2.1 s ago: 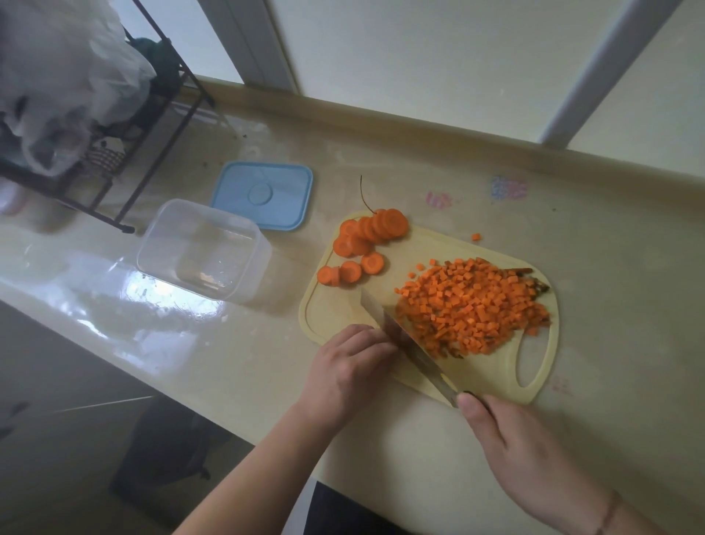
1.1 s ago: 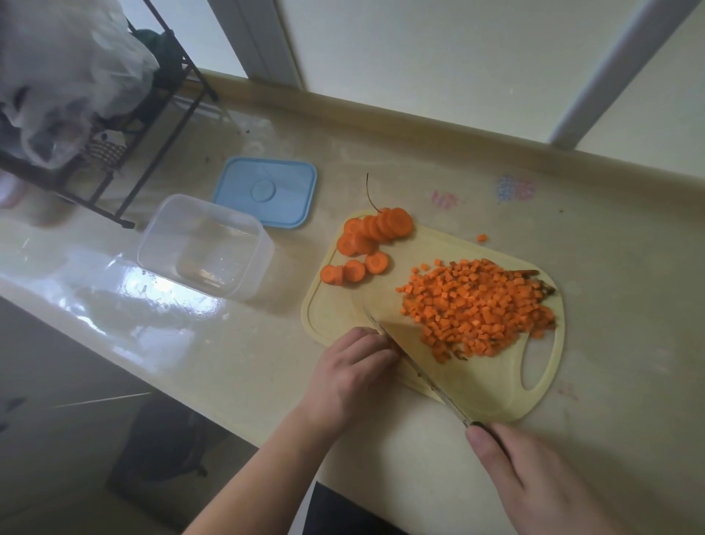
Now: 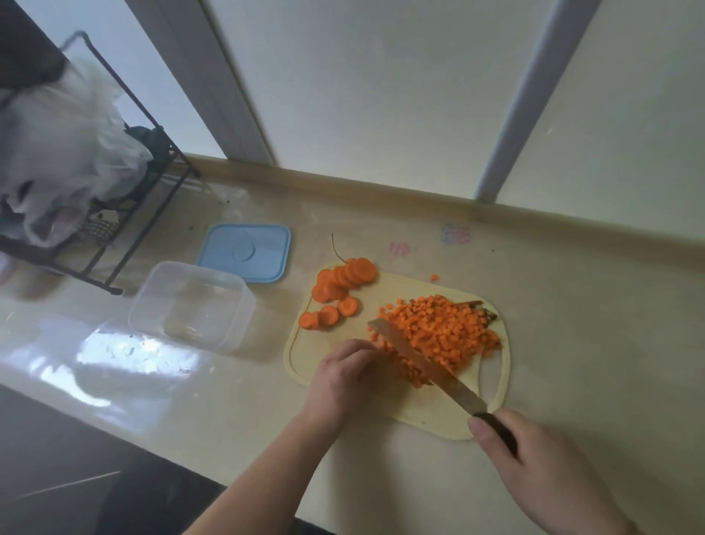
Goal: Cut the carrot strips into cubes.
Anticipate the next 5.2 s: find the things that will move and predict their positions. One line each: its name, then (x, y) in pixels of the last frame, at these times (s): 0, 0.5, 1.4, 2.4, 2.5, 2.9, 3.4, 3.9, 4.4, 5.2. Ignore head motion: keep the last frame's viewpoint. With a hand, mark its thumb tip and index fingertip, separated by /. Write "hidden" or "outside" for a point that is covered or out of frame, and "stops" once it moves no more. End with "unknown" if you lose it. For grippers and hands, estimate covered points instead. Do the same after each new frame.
cleaver with black handle: (443, 377) (439, 393) (414, 378) (441, 391) (443, 394) (435, 389) (400, 393) (397, 403) (383, 386) (386, 391)
bunch of carrot strips: (382, 345) (406, 346) (387, 320) hidden hidden hidden hidden hidden hidden hidden
stack of carrot slices: (348, 307) (348, 307) hidden hidden hidden (339, 335) (345, 347) (349, 358) (353, 368) (360, 370)
left hand: (372, 362)/(380, 358) (386, 368)/(392, 362) (354, 323)/(366, 317) (385, 338)/(410, 326) (389, 337)/(417, 318) (353, 344)/(355, 311) (373, 383)/(367, 371) (363, 390)/(370, 372) (366, 383)/(369, 372) (360, 389)/(366, 374)
right hand: (486, 425)/(490, 432) (445, 418)/(475, 437) (452, 463)/(466, 400) (455, 424)/(489, 453) (455, 427)/(489, 456) (466, 427)/(486, 472) (432, 413)/(444, 452) (429, 420)/(415, 446) (423, 418)/(422, 428) (429, 414)/(436, 440)

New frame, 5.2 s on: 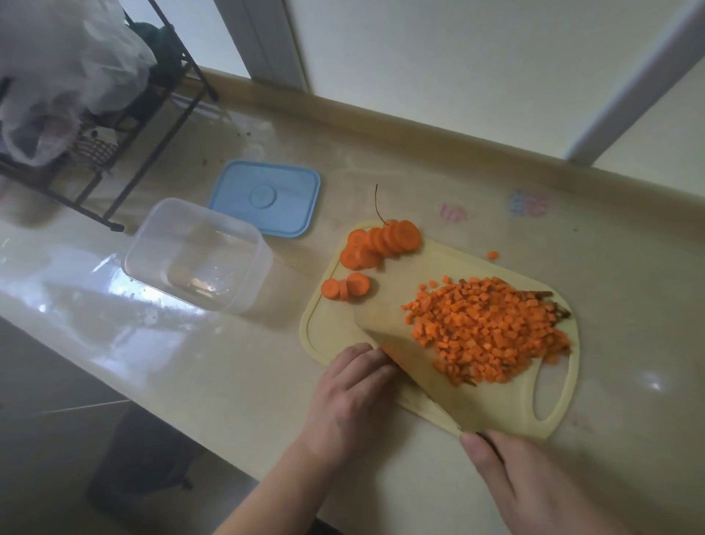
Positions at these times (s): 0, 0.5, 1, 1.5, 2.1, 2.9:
cleaver with black handle: (424, 392) (423, 393) (411, 377) (419, 396) (415, 384) (436, 432)
stack of carrot slices: (389, 355) (399, 365) (403, 361) (406, 356) (405, 356) (404, 369)
left hand: (386, 376)/(395, 361) (379, 380)/(389, 365) (377, 381)/(390, 367) (373, 367)/(381, 367) (378, 368)/(385, 374) (396, 368)/(404, 350)
right hand: (490, 444)/(476, 456) (488, 447)/(484, 467) (468, 419)/(477, 447) (489, 453)/(490, 469) (470, 435)/(484, 463) (461, 465)/(492, 473)

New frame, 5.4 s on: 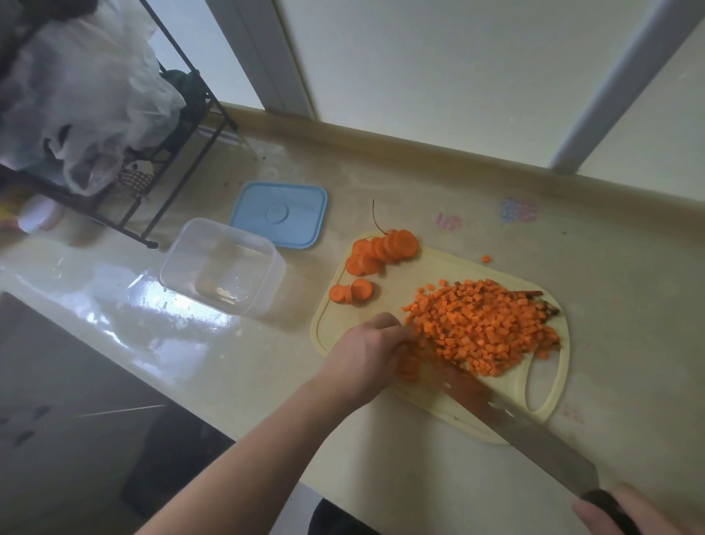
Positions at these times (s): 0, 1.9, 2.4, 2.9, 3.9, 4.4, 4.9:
cleaver with black handle: hidden hidden (441, 377) (445, 377) (429, 362) (436, 384) (435, 364)

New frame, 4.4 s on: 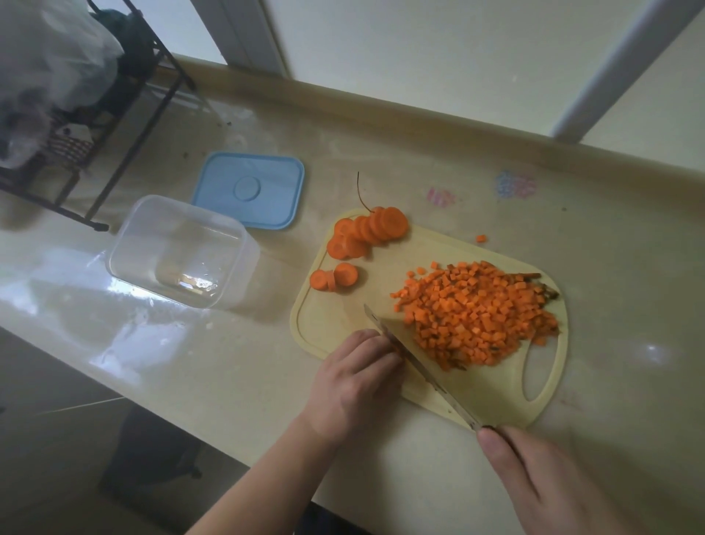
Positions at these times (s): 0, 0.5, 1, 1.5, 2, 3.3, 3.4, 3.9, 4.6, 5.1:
cleaver with black handle: (432, 381) (430, 358) (427, 381) (416, 360) (424, 380) (463, 348) (468, 354) (477, 377) (449, 381) (466, 369)
stack of carrot slices: (399, 346) (398, 348) (395, 350) (392, 352) (389, 354) (430, 349) (452, 323) (444, 341) hidden hidden
stack of carrot slices: (346, 275) (346, 275) (346, 275) (346, 275) (346, 275) (346, 275) (346, 275) (346, 275) (345, 274) (355, 330)
left hand: (399, 364)/(399, 351) (389, 367)/(396, 351) (385, 366)/(394, 355) (382, 365)/(392, 354) (375, 363)/(382, 357) (362, 347)/(379, 346) (347, 365)/(371, 353) (438, 343)/(431, 332) (350, 295)/(345, 262) (363, 335)/(352, 318)
right hand: (511, 452)/(491, 450) (502, 421)/(482, 432) (505, 452)/(483, 450) (478, 402)/(481, 427) (495, 447)/(484, 443) (529, 415)/(529, 399) (515, 405)/(537, 412) (502, 407)/(535, 417) (504, 415)/(531, 430) (471, 405)/(508, 463)

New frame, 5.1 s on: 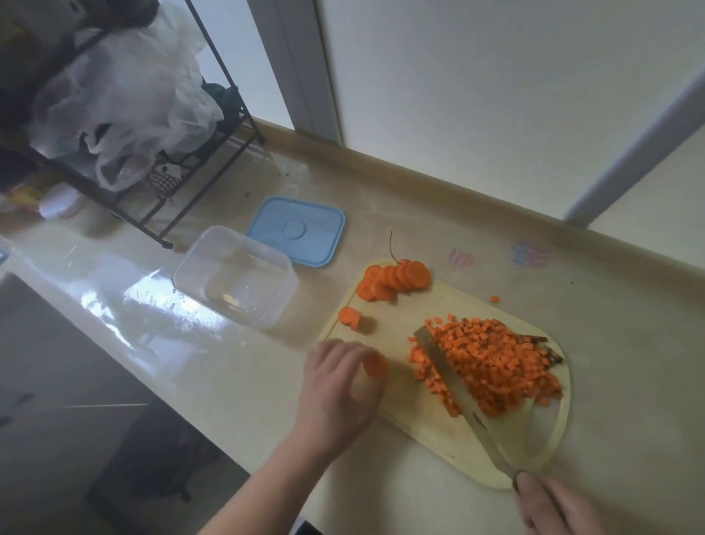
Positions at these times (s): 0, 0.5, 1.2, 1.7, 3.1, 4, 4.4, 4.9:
cleaver with black handle: (471, 410) (427, 412) (418, 412) (423, 414) (404, 397) (459, 414) (488, 413) (498, 416)
stack of carrot slices: (374, 364) (399, 392) (397, 389) (397, 387) (403, 381) stops
left hand: (381, 369)/(373, 353) (395, 403)/(399, 392) (391, 406)/(400, 391) (388, 406)/(398, 392) (383, 395)/(394, 390) (395, 408)/(399, 402) (418, 381)/(407, 355) (404, 370)/(413, 358)
right hand: (473, 441)/(502, 503) (456, 453)/(471, 493) (474, 466)/(466, 483) (476, 470)/(475, 491) (447, 443)/(458, 477) (521, 486)/(494, 470) (573, 500)/(531, 499) (569, 497)/(545, 513)

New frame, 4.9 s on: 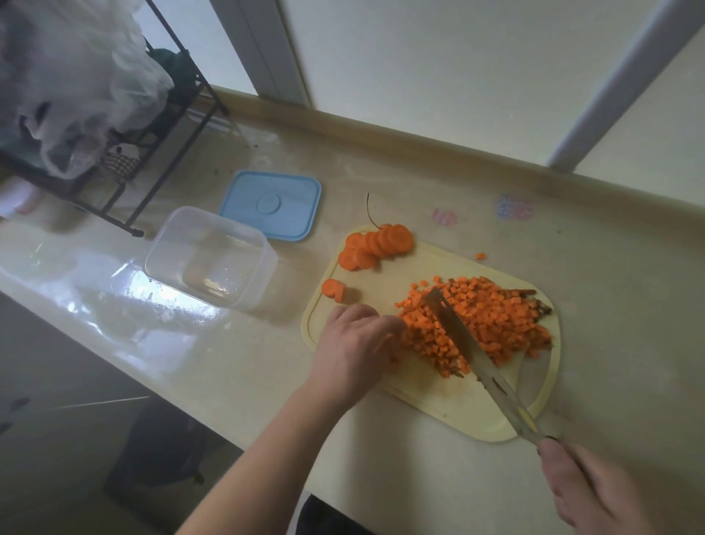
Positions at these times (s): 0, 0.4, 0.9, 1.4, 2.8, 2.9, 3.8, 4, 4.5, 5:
cleaver with black handle: (487, 372) (486, 373) (413, 370) (409, 370) (427, 383) (430, 386) (416, 373) (418, 381) (409, 349) (414, 372)
stack of carrot slices: (394, 347) (387, 357) (374, 348) (376, 346) (396, 342) (396, 341) (385, 343) (385, 345) (384, 348) (383, 352)
left hand: (392, 337)/(400, 324) (389, 366)/(404, 334) (376, 364)/(376, 332) (373, 362)/(370, 329) (386, 357)/(393, 346) (391, 358)/(395, 346) (386, 358)/(387, 353) (388, 358)/(389, 352) (387, 359)/(386, 353) (378, 358)/(377, 356)
right hand: (558, 444)/(538, 460) (555, 448)/(536, 457) (452, 417)/(465, 460) (445, 411)/(460, 455) (499, 451)/(481, 456) (486, 444)/(470, 457) (481, 438)/(468, 456) (482, 444)/(472, 451) (445, 393)/(451, 429) (467, 431)/(471, 457)

